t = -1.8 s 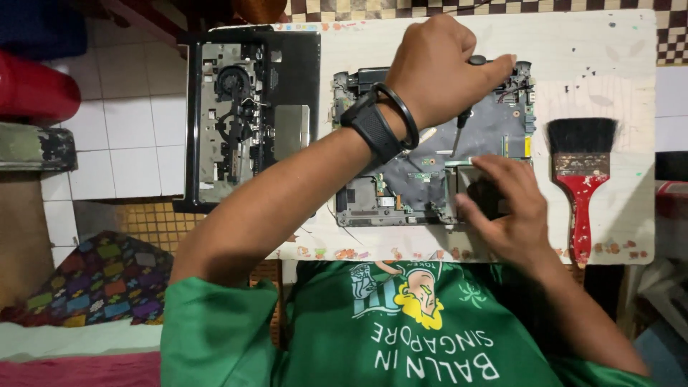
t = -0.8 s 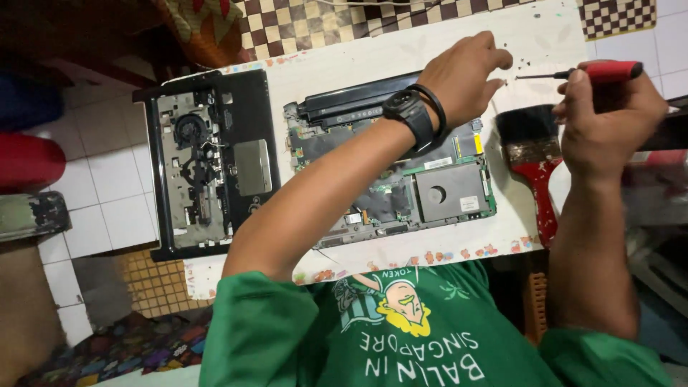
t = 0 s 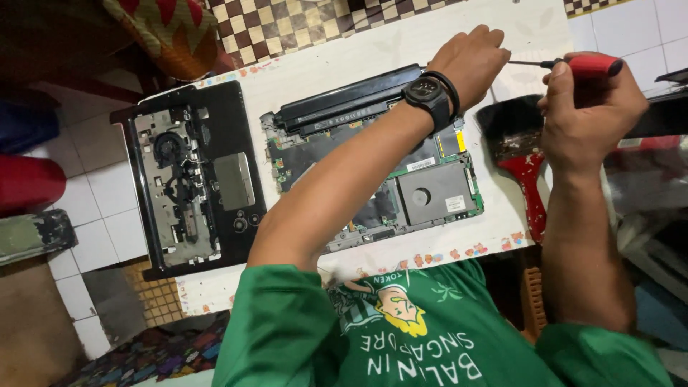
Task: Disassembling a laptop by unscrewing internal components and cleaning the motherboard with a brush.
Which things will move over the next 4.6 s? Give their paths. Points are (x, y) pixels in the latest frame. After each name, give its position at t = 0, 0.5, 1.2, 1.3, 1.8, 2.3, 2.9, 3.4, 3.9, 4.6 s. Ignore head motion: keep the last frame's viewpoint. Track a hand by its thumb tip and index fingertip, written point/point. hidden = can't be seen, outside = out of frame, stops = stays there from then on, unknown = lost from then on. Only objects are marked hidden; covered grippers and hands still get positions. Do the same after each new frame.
red-handled screwdriver: (565, 66) (568, 65) (550, 82) (535, 94) (479, 62) (461, 59) stops
left hand: (474, 68)/(489, 73) (436, 22)/(432, 31) (367, 164)/(349, 124) (369, 166)/(347, 126) (362, 162)/(345, 129) (354, 163)/(337, 135) (353, 164)/(337, 133) (309, 142)/(311, 117) (277, 149)/(285, 139) (298, 142)/(288, 146)
right hand: (562, 59)/(565, 66) (563, 59)/(567, 66) (546, 84)/(555, 74) (530, 94)/(539, 94) (478, 49)/(480, 56) (452, 53)/(455, 65) (457, 50)/(452, 62) (449, 49)/(452, 63) (460, 54)/(458, 64) (459, 52)/(455, 63)

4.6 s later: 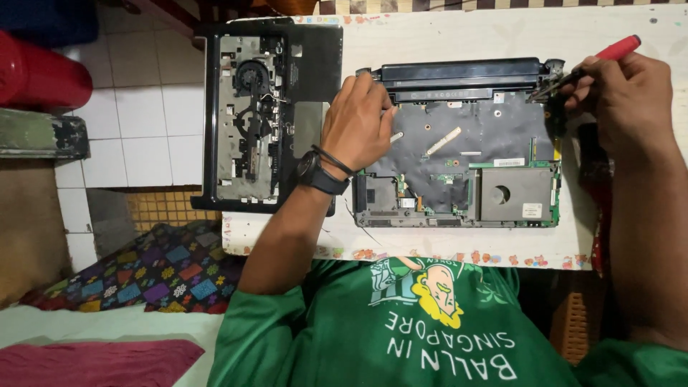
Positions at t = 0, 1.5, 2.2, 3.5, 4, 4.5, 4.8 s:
red-handled screwdriver: (587, 68) (589, 76) (584, 76) (500, 215) (472, 210) (465, 225) (464, 223)
left hand: (391, 110)/(382, 111) (406, 126)/(434, 115) (417, 141)/(436, 113) (399, 121)/(390, 113) (391, 123)/(389, 113) (382, 113)/(387, 115) (386, 114)/(388, 113)
right hand: (587, 61)/(581, 71) (574, 70)/(575, 77) (576, 71)/(575, 77) (481, 229)/(487, 197) (451, 220)/(467, 174) (445, 220)/(459, 195) (450, 222)/(457, 193)

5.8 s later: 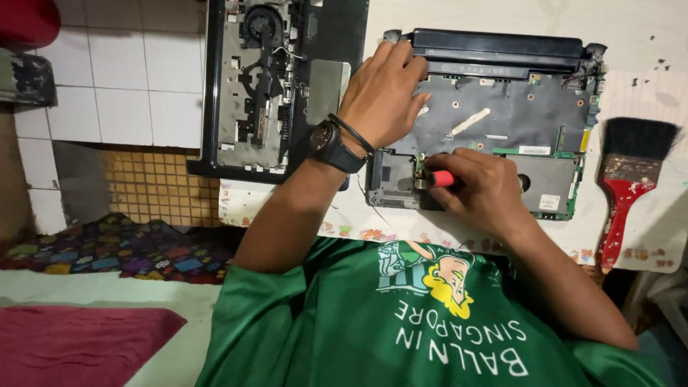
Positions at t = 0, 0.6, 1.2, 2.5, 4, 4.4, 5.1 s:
red-handled screwdriver: (441, 178) (437, 177) (434, 175) (476, 180) (435, 182) stops
right hand: (434, 183)/(430, 164) (432, 181)/(430, 169) (432, 182)/(431, 165) (453, 171)/(452, 167) (429, 175)/(434, 164) stops

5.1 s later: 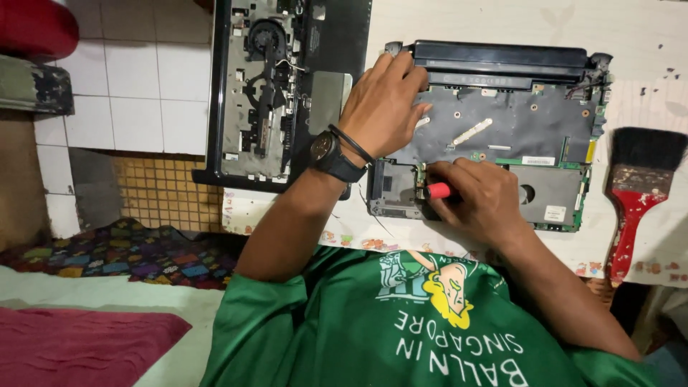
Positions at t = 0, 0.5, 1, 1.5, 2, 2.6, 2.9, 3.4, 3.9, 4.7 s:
red-handled screwdriver: (439, 190) (460, 190) (436, 223) (463, 221) outside (675, 148) (658, 170) (643, 186) (656, 125) (614, 80)
red paintbrush with black bristles: (639, 192) (639, 192) (639, 192) (639, 192) (639, 192) (639, 192) (659, 187) (663, 198) (686, 192) (686, 192)
left hand: (428, 107)/(420, 89) (427, 106)/(421, 89) (429, 106)/(421, 89) (433, 110)/(423, 94) (430, 99)/(423, 91) (433, 92)/(425, 91) (436, 92)/(426, 89) (430, 96)/(423, 91) (430, 79)/(422, 87) (431, 84)/(420, 92)
right hand: (434, 187)/(431, 171) (449, 190)/(449, 177) (432, 222)/(425, 196) (456, 226)/(455, 198) (675, 133)/(668, 132) (661, 153)/(665, 147) (611, 169)/(672, 166) (621, 186)/(662, 168) (641, 129)/(645, 127) (601, 89)/(616, 108)

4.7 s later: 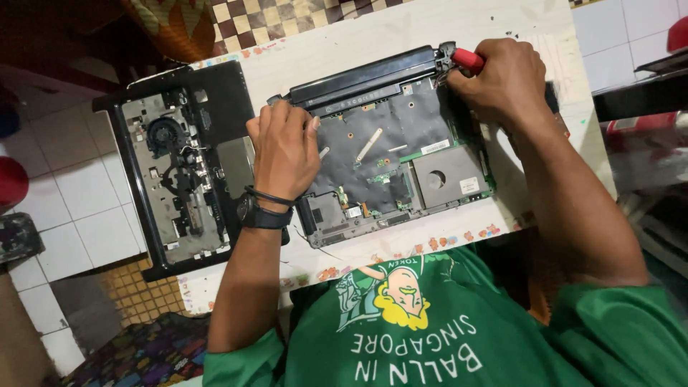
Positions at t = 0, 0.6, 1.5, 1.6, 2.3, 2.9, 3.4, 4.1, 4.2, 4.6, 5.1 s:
red-handled screwdriver: (464, 60) (466, 64) (465, 65) (467, 65) (471, 65) (485, 54) (434, 194) (360, 196) (361, 195) (362, 195) (361, 204)
left hand: (311, 123)/(306, 132) (310, 121)/(306, 127) (311, 121)/(307, 129) (313, 121)/(308, 128) (314, 124)/(307, 129) (352, 156)/(337, 147) (332, 149)/(325, 144) (349, 214)/(342, 207) (342, 207)/(352, 197) (317, 191)/(322, 181) (344, 212)/(354, 190)
right hand: (458, 71)/(478, 81) (457, 73)/(478, 84) (458, 76)/(479, 85) (458, 76)/(479, 82) (461, 73)/(479, 72) (469, 62)/(486, 60) (424, 199)/(432, 186) (351, 204)/(355, 193) (353, 203)/(358, 196) (356, 202)/(359, 192) (350, 214)/(348, 198)

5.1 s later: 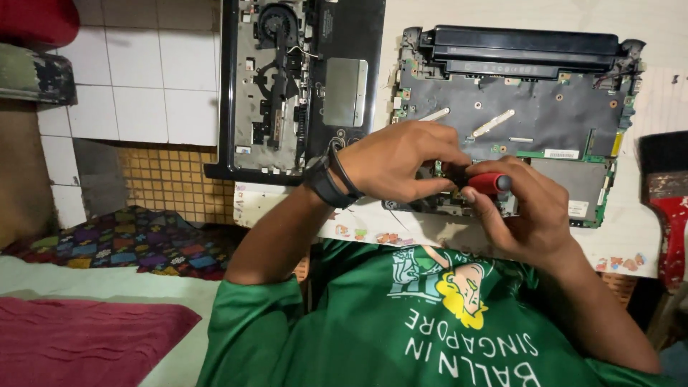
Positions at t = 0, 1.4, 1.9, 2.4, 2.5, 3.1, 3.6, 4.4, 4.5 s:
red-handled screwdriver: (480, 184) (467, 190) (457, 190) (462, 191) (461, 187) (450, 183) (449, 183) (464, 186) (466, 183)
left hand: (453, 185)/(469, 166) (446, 181)/(453, 175) (448, 194)/(451, 187) (444, 189)/(436, 189) (447, 193)/(438, 184) (455, 201)/(449, 186) (458, 206)/(453, 186) (463, 212)/(462, 181) (459, 197)/(466, 183)
right hand: (467, 191)/(473, 173) (459, 199)/(467, 186) (457, 202)/(459, 191) (452, 225)/(458, 156) (453, 204)/(466, 176) (462, 198)/(451, 176) (462, 204)/(447, 181) (457, 201)/(461, 173) (478, 200)/(461, 177)

